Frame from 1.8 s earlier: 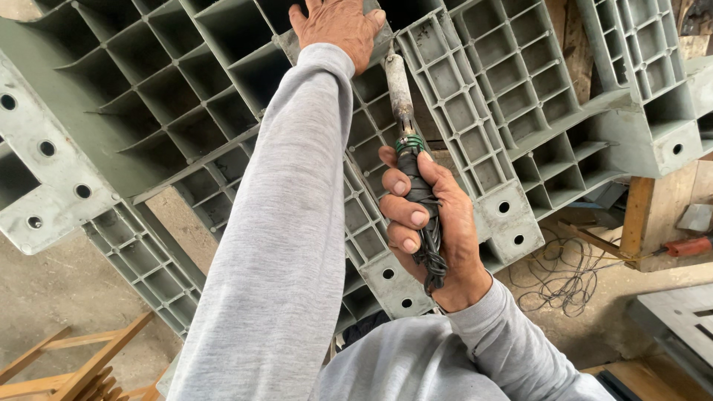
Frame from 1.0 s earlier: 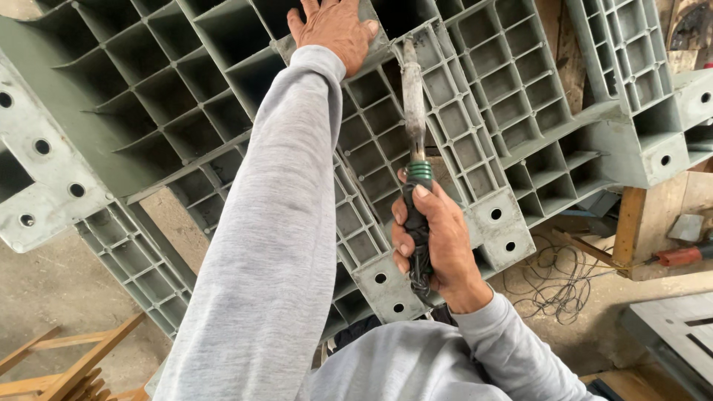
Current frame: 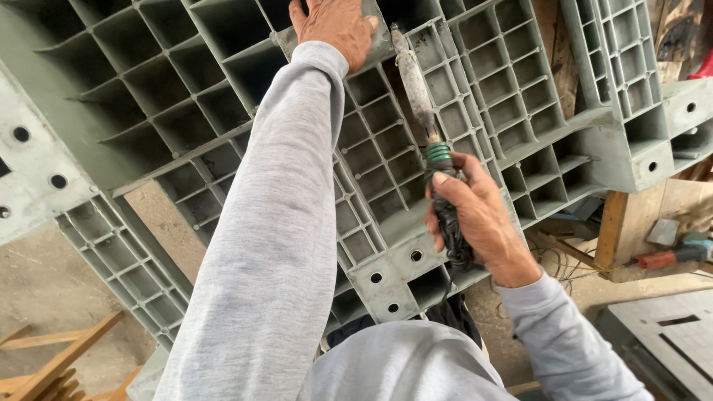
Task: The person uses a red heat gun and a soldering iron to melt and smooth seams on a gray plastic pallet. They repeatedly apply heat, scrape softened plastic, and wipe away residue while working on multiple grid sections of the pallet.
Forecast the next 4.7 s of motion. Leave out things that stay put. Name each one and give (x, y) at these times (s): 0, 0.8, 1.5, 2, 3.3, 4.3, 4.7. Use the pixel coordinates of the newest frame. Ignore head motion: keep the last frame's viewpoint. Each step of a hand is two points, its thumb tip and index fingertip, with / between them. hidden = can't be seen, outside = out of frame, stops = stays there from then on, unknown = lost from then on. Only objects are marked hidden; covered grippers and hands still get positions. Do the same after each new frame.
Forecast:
soldering iron with green taped handle: (438, 154) (522, 51) (514, 57) (493, 72) (416, 90) (355, 72) (367, 91)
left hand: (372, 23)/outside outside unknown
right hand: (439, 176)/(435, 159) (533, 71)/(526, 35) (525, 76)/(517, 40) (500, 92)/(497, 58) (417, 130)/(425, 88) (434, 58)/(480, 15) (433, 54)/(479, 9)

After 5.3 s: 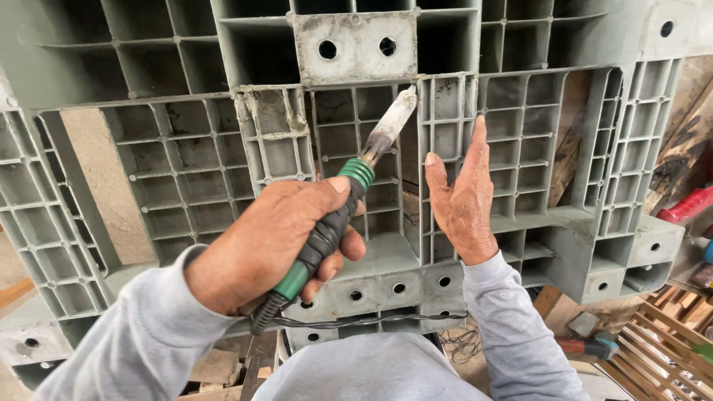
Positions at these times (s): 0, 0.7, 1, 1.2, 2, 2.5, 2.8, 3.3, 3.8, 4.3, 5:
soldering iron with green taped handle: (356, 174) (367, 170) (384, 171) (396, 168) (381, 166) (374, 181) (379, 163) (379, 159) (387, 163) (389, 168) (390, 198)
left hand: (335, 179)/(354, 218) (336, 173)/(363, 212) (358, 175)/(384, 213) (369, 172)/(393, 212) (354, 165)/(372, 216) (353, 190)/(365, 234) (365, 169)/(376, 232) (356, 167)/(382, 213) (368, 167)/(391, 213) (366, 178)/(396, 217) (362, 221)/(420, 221)
right hand: (431, 158)/(483, 119) (435, 159)/(482, 116) (440, 164)/(484, 117) (445, 164)/(488, 117) (444, 164)/(494, 123) (447, 161)/(498, 118) stops

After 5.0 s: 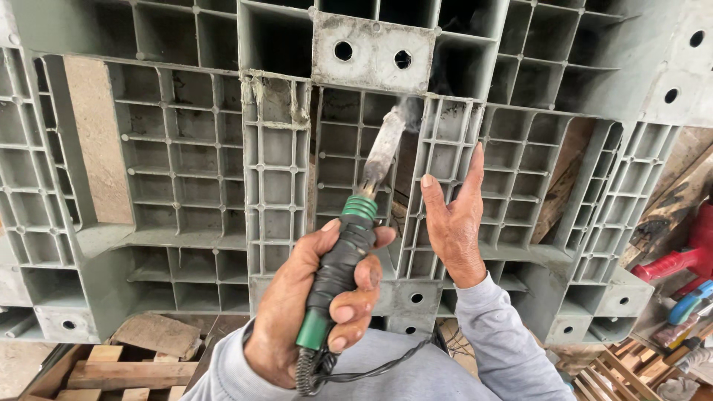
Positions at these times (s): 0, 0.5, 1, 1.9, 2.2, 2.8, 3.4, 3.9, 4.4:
soldering iron with green taped handle: (360, 208) (383, 203) (357, 227) (353, 199) (341, 182) (345, 172) (366, 177) (368, 171) (368, 166)
left hand: (328, 225)/(384, 236) (352, 223)/(416, 230) (331, 253)/(393, 245) (350, 235)/(329, 175) (337, 221)/(319, 159) (334, 209)/(320, 153) (356, 211)/(345, 149) (356, 206)/(345, 148) (358, 201)/(344, 143)
right hand: (426, 179)/(480, 145) (425, 181)/(477, 144) (425, 178)/(478, 142) (430, 176)/(481, 141) (432, 175)/(482, 141) (435, 174)/(484, 142) (427, 170)/(478, 137) (418, 167)/(467, 131) (419, 166)/(470, 130)

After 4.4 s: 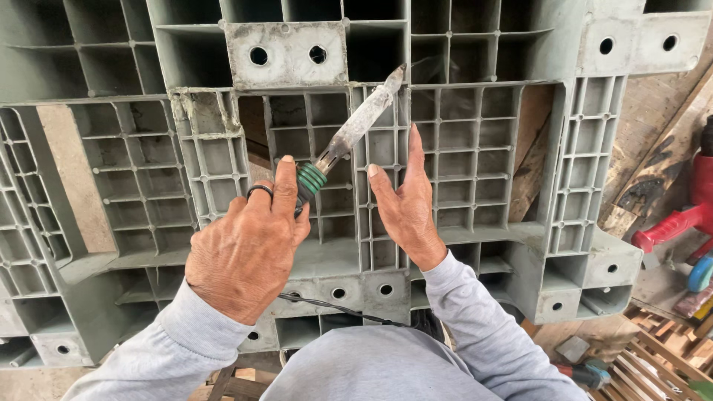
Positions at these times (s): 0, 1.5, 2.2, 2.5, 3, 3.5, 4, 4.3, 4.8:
soldering iron with green taped handle: (311, 178) (320, 198) (303, 285) (329, 267) (291, 259) (242, 238) (255, 216) (259, 236) (241, 242)
left hand: (308, 212)/(283, 161) (320, 230)/(288, 185) (343, 335)/(283, 281) (360, 366)/(298, 273) (207, 208)/(200, 196) (205, 208)/(219, 208) (205, 205)/(222, 210) (207, 207)/(222, 209) (208, 211)/(224, 216)
right hand: (372, 168)/(416, 125) (370, 166)/(407, 116) (366, 265)/(360, 229) (333, 293)/(327, 263) (293, 286)/(299, 243) (240, 270)/(263, 212) (254, 245)/(271, 190) (257, 267)/(275, 207) (238, 276)/(260, 219)

